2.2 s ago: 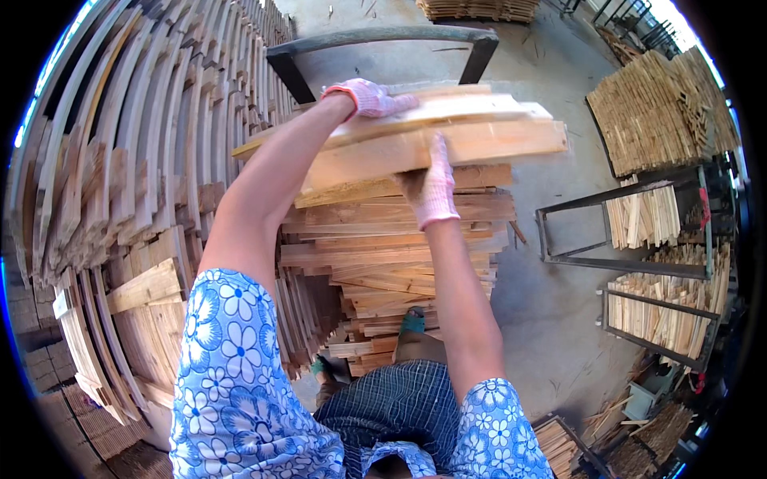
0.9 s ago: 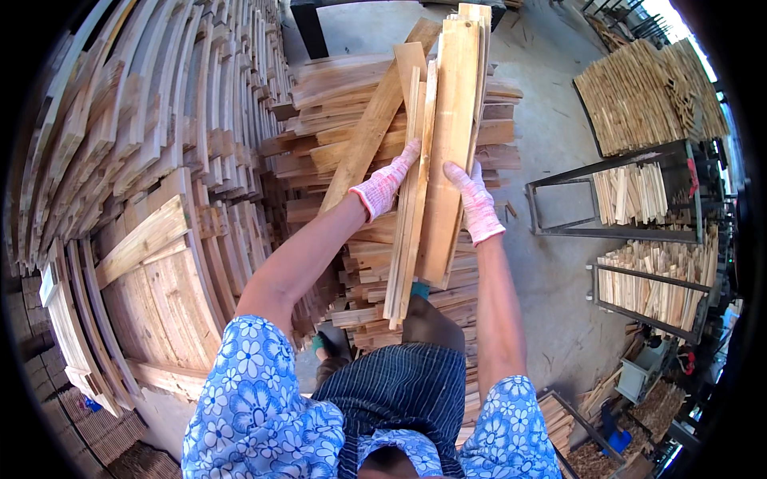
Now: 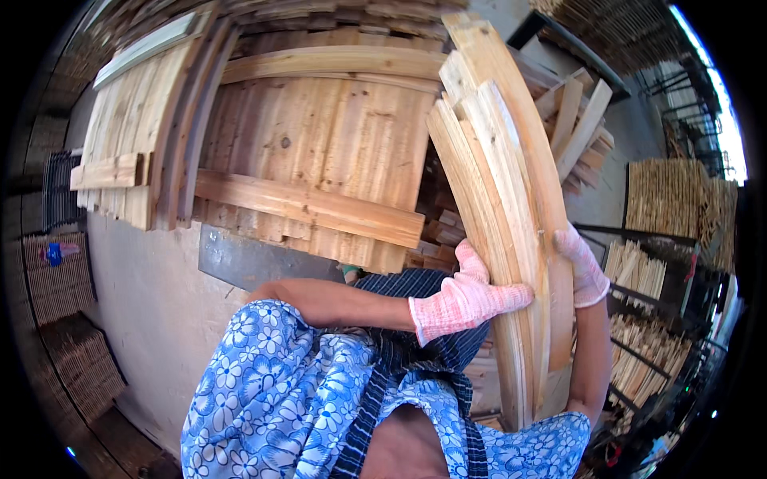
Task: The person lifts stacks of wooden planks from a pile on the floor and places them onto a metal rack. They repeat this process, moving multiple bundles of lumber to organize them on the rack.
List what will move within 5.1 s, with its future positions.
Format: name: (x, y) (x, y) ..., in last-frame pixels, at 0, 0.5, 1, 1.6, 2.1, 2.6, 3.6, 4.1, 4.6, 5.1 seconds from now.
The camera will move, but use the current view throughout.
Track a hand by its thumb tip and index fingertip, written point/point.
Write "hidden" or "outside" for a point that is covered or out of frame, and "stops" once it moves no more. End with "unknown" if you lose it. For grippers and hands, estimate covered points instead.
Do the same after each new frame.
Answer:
large bundle of wooden planks: (513, 222) (349, 162) (348, 170) (322, 164) (325, 168) (346, 160) (331, 155) (276, 159) (299, 160) (319, 132)
left hand: (527, 292)/(490, 247) (334, 121)/(297, 103) (262, 102)/(247, 80) (291, 135)/(270, 105) (310, 108)/(283, 88) (341, 121)/(316, 91) (274, 87)/(269, 63) (222, 263)/(238, 264) (219, 221)/(235, 215) (228, 240)/(243, 242)
right hand: (563, 234)/(520, 206) (388, 137)/(395, 132) (352, 148)/(392, 96) (352, 153)/(390, 97) (365, 143)/(409, 90) (393, 151)/(434, 104) (284, 149)/(330, 97) (255, 133)/(294, 87) (287, 159)/(307, 109) (340, 163)/(348, 120)

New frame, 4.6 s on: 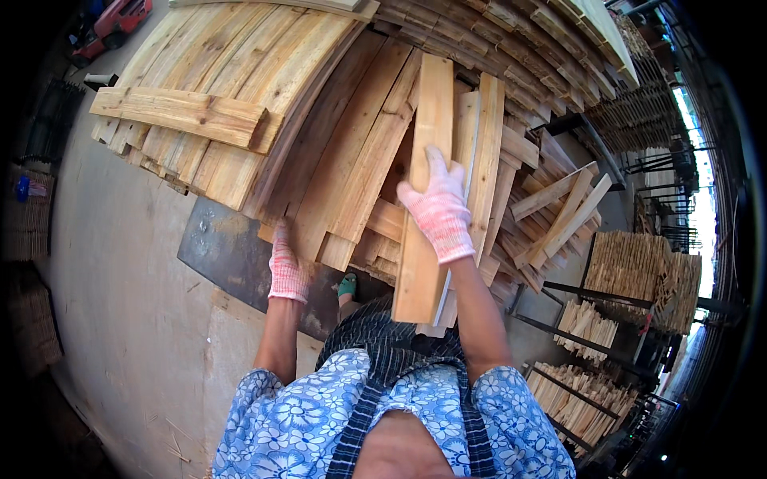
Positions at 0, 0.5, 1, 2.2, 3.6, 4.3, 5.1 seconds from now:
large bundle of wooden planks: (413, 192) (433, 171) (396, 161) (421, 167) (384, 145) stops
left hand: (282, 220)/(291, 217) (284, 243)/(297, 248) (318, 249)/(313, 241) (352, 279)/(379, 278) (373, 264)/(375, 261) (553, 177)/(543, 151) (525, 202)/(529, 180)
right hand: (404, 187)/(434, 148) (432, 203)/(449, 168) (406, 148)/(426, 131) (421, 181)/(464, 163) (496, 160)/(505, 131) (537, 233)/(559, 239) (546, 216)/(543, 229)

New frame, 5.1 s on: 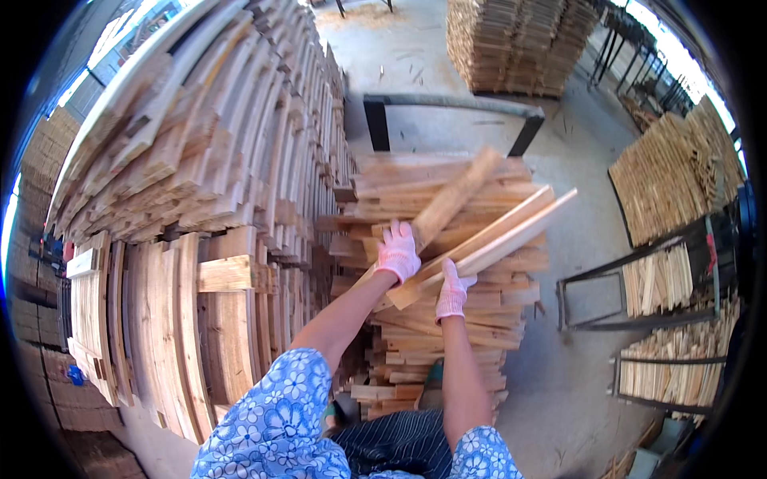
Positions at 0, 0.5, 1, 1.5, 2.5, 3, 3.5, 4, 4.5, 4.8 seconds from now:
small bundle of wooden planks: (467, 239) (462, 322) (344, 371) (230, 360) (223, 344) (244, 344) (241, 335) (247, 342) (276, 364) (291, 368)
left hand: (411, 260)/(398, 230) (452, 360)/(442, 326) (324, 443)/(315, 364) (202, 403)/(180, 355) (183, 379)/(166, 350) (217, 366)/(200, 329) (219, 363)/(202, 322) (221, 371)/(206, 336) (243, 368)/(232, 336) (273, 384)/(257, 346)
right hand: (443, 260)/(470, 268) (473, 322)/(487, 310) (317, 424)/(359, 367) (248, 393)/(279, 367) (249, 369)/(261, 329) (245, 361)/(258, 333) (243, 358)/(257, 334) (248, 359)/(261, 327) (272, 389)/(297, 352) (279, 399)/(305, 364)

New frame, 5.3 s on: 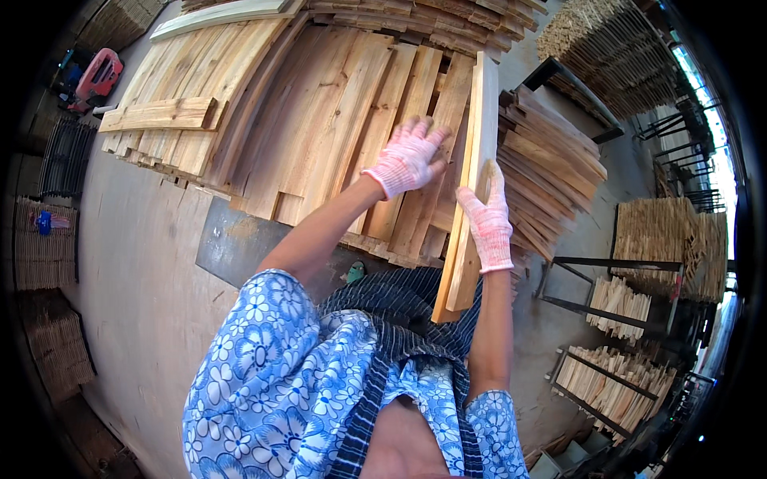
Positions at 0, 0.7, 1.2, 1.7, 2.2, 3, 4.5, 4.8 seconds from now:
small bundle of wooden planks: (461, 180) (435, 158) (420, 156) (434, 165) (431, 145) (444, 119) stops
bundle of rough brown planks: hidden hidden hidden hidden hidden (548, 147) (541, 205) (553, 226)
left hand: (435, 161)/(437, 126) (344, 178)/(326, 144) (341, 177)/(323, 147) (438, 266)/(450, 219) (384, 271)/(420, 228) (516, 109)/(497, 100) (558, 215)/(536, 203) (571, 235)/(551, 215)
right hand: (459, 189)/(488, 163) (424, 159)/(450, 139) (418, 161)/(433, 142) (471, 152)/(485, 145) (450, 131)/(464, 127) (532, 166)/(523, 171) (552, 222)/(536, 209) (561, 244)/(547, 233)

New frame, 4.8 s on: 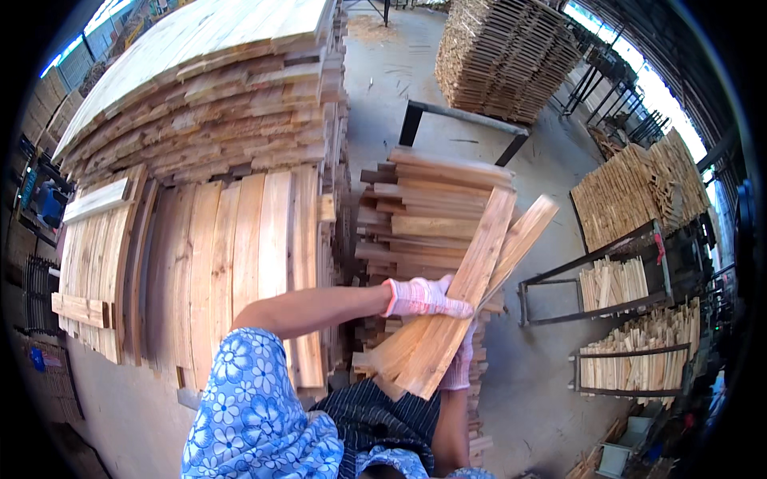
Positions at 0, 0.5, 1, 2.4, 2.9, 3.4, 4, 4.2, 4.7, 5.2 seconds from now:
bundle of rough brown planks: (461, 293) (317, 286) (205, 331) (209, 341) (201, 331) (218, 342) (121, 352) (78, 336) (79, 337) (82, 316)
narrow brown planks: hidden hidden (239, 316) (233, 320) (216, 293) (215, 303) (231, 332) (246, 303) (240, 294) (202, 196)
left hand: (468, 311)/(452, 285) (271, 353)/(294, 301) (180, 327)/(189, 315) (191, 330)/(204, 319) (186, 327)/(205, 320) (186, 333)/(212, 324) (104, 329)/(116, 309) (74, 296)/(77, 284) (85, 299)/(79, 289) (99, 295)/(81, 274)
right hand: (471, 316)/(457, 304) (311, 382)/(346, 317) (244, 336)/(266, 299) (316, 312)/(331, 289) (204, 321)/(240, 304) (216, 331)/(221, 325) (212, 339)/(230, 305) (252, 333)/(256, 278) (273, 323)/(264, 276) (233, 215)/(217, 186)

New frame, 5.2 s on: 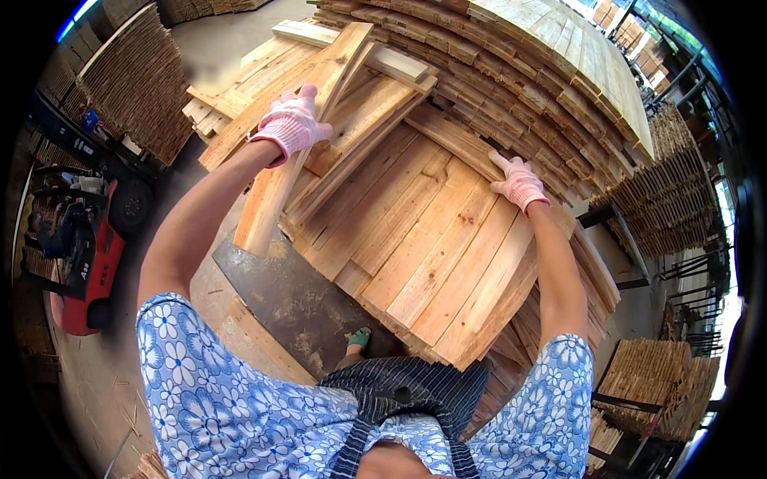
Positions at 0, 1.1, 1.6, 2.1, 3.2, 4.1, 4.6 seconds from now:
bundle of rough brown planks: (294, 132) (349, 333) (355, 333) (354, 308) (460, 304) (316, 273) hidden
narrow brown planks: (473, 150) (481, 164) (486, 170) stops
left hand: (322, 130)/(304, 93) (345, 325)/(355, 323) (363, 319)/(373, 318) (401, 326)/(410, 319) (385, 250)/(398, 213) (551, 243)/(539, 227) (541, 248)/(523, 233)
right hand: (494, 189)/(493, 156) (544, 226)/(566, 204) (520, 251)/(538, 235) (446, 358)/(442, 317) (516, 313)/(539, 299) (542, 302)/(537, 305) (555, 305)/(537, 301)

